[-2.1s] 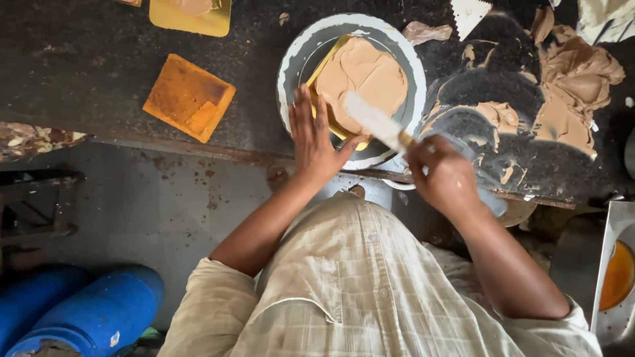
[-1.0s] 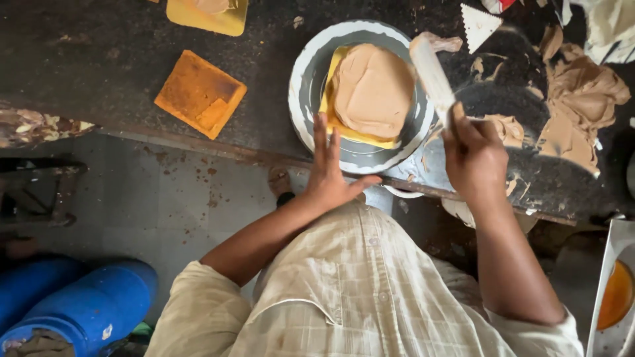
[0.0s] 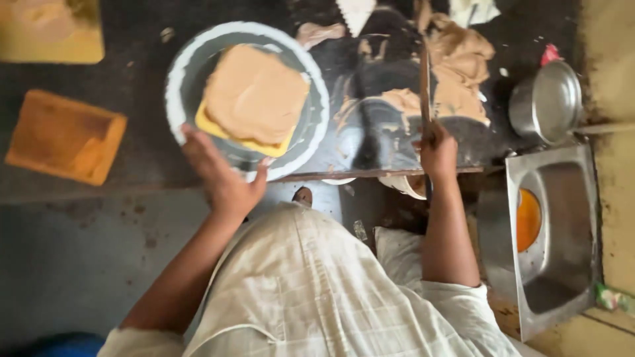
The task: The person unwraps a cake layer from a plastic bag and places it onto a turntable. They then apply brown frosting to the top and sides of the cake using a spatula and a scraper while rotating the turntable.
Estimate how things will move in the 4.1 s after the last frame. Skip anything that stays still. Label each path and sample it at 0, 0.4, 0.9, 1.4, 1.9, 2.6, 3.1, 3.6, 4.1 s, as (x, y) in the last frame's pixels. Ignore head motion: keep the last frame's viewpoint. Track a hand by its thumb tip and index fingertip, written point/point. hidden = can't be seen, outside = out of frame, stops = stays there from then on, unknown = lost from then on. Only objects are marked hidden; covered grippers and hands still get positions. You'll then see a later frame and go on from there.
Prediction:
long metal icing spatula with black handle: (427, 119) (386, 123) (420, 159) (483, 113) (470, 113) (399, 154) (450, 155) (395, 171) (381, 129)
left hand: (265, 159)/(196, 132) (237, 147)/(182, 136) (240, 142)/(183, 138) (244, 142)/(194, 137) (241, 140)/(191, 133) (235, 139)/(180, 123) (229, 142)/(177, 127) (234, 156)/(186, 148) (230, 152)/(180, 139)
right hand: (424, 141)/(427, 121) (385, 142)/(385, 139) (420, 179)/(418, 175) (478, 110)/(477, 101) (475, 108)/(470, 94) (398, 168)/(399, 164) (432, 161)/(434, 154) (387, 162)/(388, 156) (400, 142)/(399, 135)

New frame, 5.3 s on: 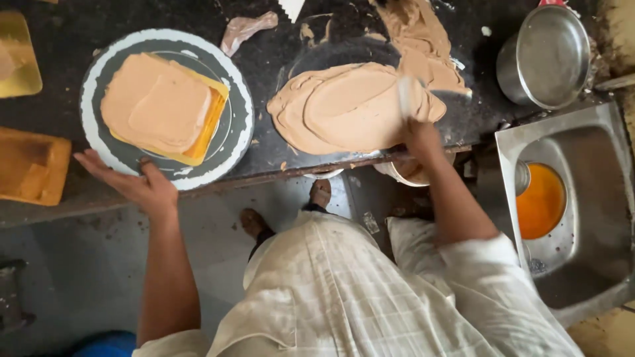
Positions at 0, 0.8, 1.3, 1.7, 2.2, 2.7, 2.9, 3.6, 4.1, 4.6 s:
long metal icing spatula with black handle: (408, 117) (461, 138) (311, 167) (423, 120) (337, 106) (339, 175) (348, 137) (334, 118) (318, 186) (394, 134)
left hand: (141, 158)/(80, 157) (141, 160)/(80, 147) (133, 158)/(72, 142) (136, 161)/(75, 147) (140, 161)/(80, 147) (136, 162)/(73, 149) (136, 161)/(73, 150) (137, 159)/(76, 143) (136, 160)/(74, 147) (136, 156)/(75, 142)
right hand: (366, 141)/(371, 141) (450, 150)/(461, 132) (317, 173)/(313, 150) (423, 133)/(418, 130) (340, 129)/(342, 126) (342, 179)/(340, 174) (358, 161)/(349, 141) (335, 146)/(337, 141) (321, 190)/(321, 193) (394, 163)/(391, 137)

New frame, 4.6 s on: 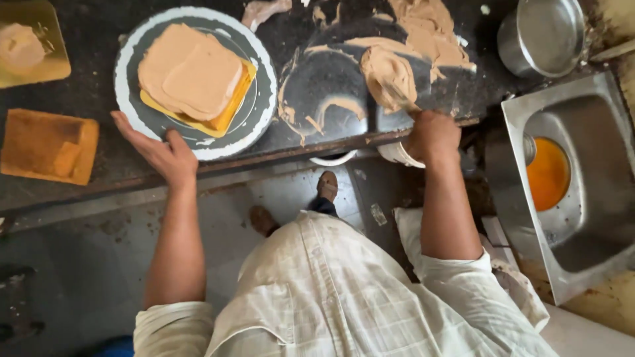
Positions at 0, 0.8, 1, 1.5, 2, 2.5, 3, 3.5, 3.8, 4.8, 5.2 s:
long metal icing spatula with black handle: (409, 107) (354, 82) (318, 131) (351, 144) (432, 122) (367, 129) (451, 133) (385, 123) (388, 114) (344, 119) (348, 107)
left hand: (171, 131)/(117, 116) (165, 132)/(112, 112) (165, 133)/(113, 115) (189, 147)/(156, 136) (371, 182)/(369, 182) (348, 174)/(348, 187) (409, 183)/(394, 188) (388, 181)/(381, 175) (384, 163)/(368, 164) (333, 149)/(339, 167) (336, 148)/(341, 156)
right hand: (411, 135)/(405, 111) (350, 100)/(353, 100) (329, 147)/(327, 130) (365, 157)/(363, 153) (383, 133)/(381, 136) (397, 117)/(389, 109) (486, 46)/(489, 31) (399, 111)/(394, 91) (402, 131)/(402, 85) (386, 103)/(370, 84) (360, 112)/(359, 99)

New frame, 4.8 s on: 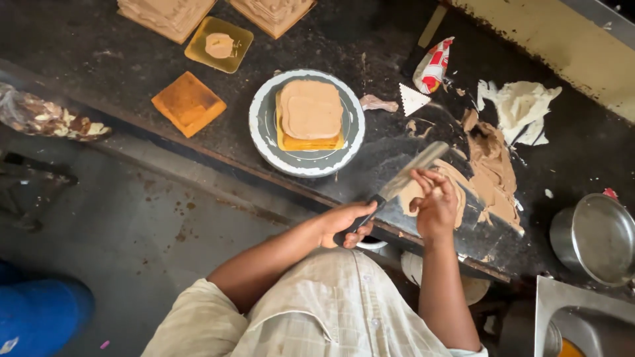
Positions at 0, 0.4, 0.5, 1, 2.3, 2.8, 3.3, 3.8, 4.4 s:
long metal icing spatula with black handle: (395, 186) (404, 178) (403, 179) (456, 235) (438, 249) (387, 223) (315, 129) (277, 68) (278, 71)
square frosted cake on gold board: (311, 113) (311, 113) (311, 113) (311, 113) (311, 113) (305, 115) (309, 116) (304, 124) (302, 126)
left hand: (374, 203)/(370, 221) (378, 201)/(377, 212) (379, 206)/(376, 213) (390, 242)/(383, 227) (317, 180)/(309, 172) (302, 168)/(257, 142) (292, 151)/(251, 112) (284, 149)/(251, 109) (283, 152)/(251, 108)
right hand: (433, 191)/(428, 172) (407, 197)/(411, 188) (406, 199)/(405, 196) (548, 206)/(544, 199) (440, 264)/(442, 262) (394, 229)/(387, 231) (317, 141)/(309, 123) (270, 82)/(275, 81) (276, 91)/(273, 92)

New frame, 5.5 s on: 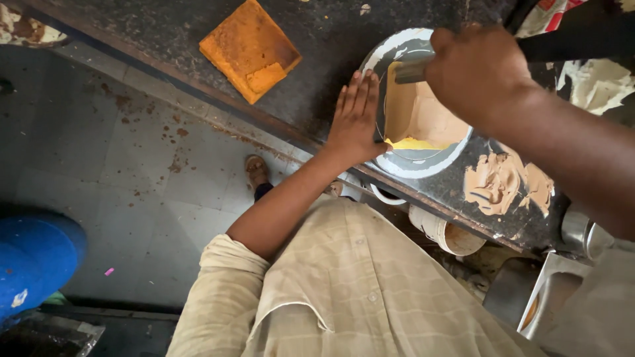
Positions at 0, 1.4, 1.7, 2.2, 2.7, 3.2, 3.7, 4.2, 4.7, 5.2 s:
long metal icing spatula with black handle: (476, 60) (568, 39) (541, 191) (481, 212) (471, 166) (507, 107) (473, 64) (478, 102) (475, 39) (480, 74)
round grey turntable with white rim: (415, 103) (422, 106) (422, 102) (419, 101) (428, 105) (417, 101) stops
left hand: (388, 146)/(372, 75) (377, 127)/(370, 72) (405, 166)/(398, 133) (404, 149)/(398, 129) (419, 151)/(408, 134) (406, 145)/(379, 94) (395, 146)/(370, 87) (392, 144)/(375, 80) stops
right hand: (461, 85)/(458, 79) (578, 61)/(574, 61) (530, 203)/(546, 208) (480, 220)/(479, 217) (470, 182)/(472, 170) (508, 113)/(507, 100) (453, 94)/(444, 88) (462, 124)/(416, 114) (478, 51)/(481, 44) (468, 94)/(466, 86)

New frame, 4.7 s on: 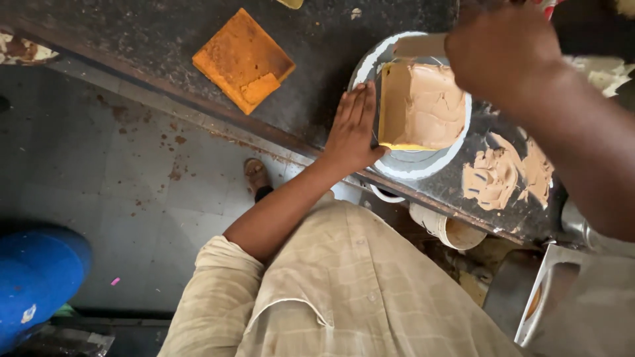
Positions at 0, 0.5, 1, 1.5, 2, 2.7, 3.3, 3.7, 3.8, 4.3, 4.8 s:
long metal icing spatula with black handle: (466, 45) (473, 79) (470, 89) (472, 88) (468, 111) (537, 164) (482, 208) (478, 218) (484, 206) (465, 145) (474, 69)
round grey turntable with white rim: (410, 105) (409, 105) (406, 105) (407, 104) (408, 104) (430, 107) (428, 109) (430, 114) (425, 112) (417, 110) (403, 105)
square frosted cake on gold board: (422, 105) (419, 105) (413, 106) (416, 105) (418, 103) (438, 104) (430, 104) (433, 109) (428, 106) (429, 107) (413, 107)
left hand: (387, 152)/(369, 85) (387, 150)/(370, 84) (380, 144)/(369, 81) (380, 142)/(370, 81) (381, 141)/(369, 77) (403, 173)/(403, 151) (406, 153)/(400, 137) (402, 148)/(400, 128) (398, 147)/(396, 128) (400, 148)/(379, 112) (387, 144)/(350, 88)
right hand: (470, 57)/(473, 49) (462, 99)/(459, 91) (456, 109)/(449, 105) (459, 106)/(454, 102) (457, 128)/(454, 123) (526, 177)/(538, 180) (486, 215)/(487, 215) (481, 206)/(474, 206) (486, 204)/(480, 204) (463, 148)/(473, 136) (451, 92)/(448, 84)

